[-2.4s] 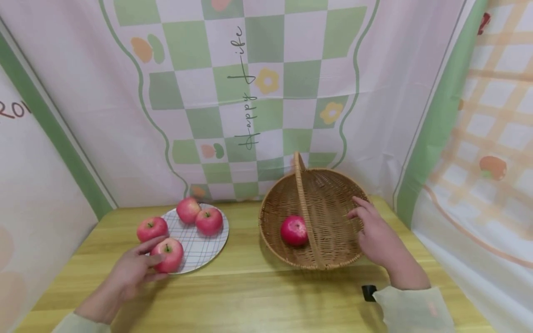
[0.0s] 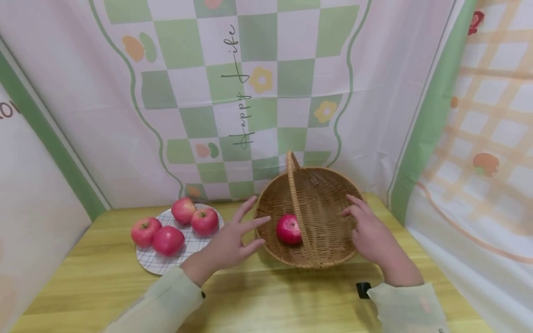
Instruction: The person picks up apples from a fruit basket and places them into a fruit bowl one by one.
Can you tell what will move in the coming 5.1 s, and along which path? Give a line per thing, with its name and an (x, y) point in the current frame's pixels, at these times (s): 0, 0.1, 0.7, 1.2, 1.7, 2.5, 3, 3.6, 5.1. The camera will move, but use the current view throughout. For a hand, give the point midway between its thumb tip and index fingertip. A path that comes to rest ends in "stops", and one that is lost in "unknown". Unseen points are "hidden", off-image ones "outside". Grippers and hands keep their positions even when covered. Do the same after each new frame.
red apple: (289, 229) (289, 229) (292, 231) (291, 234) (289, 235) (286, 227) (280, 227) (261, 230) (201, 241)
left hand: (278, 229) (289, 229) (313, 230) (310, 239) (308, 239) (305, 227) (301, 220) (279, 228) (205, 249)

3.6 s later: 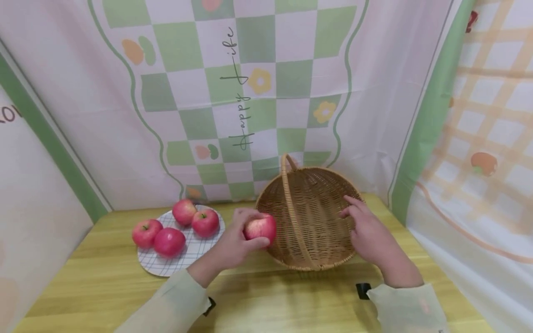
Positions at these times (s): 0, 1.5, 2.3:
red apple: (261, 230) (201, 242) (198, 246)
wicker basket with handle: (309, 218) (309, 218) (322, 212)
left hand: (279, 228) (205, 250) (197, 248)
right hand: (360, 223) (360, 223) (375, 216)

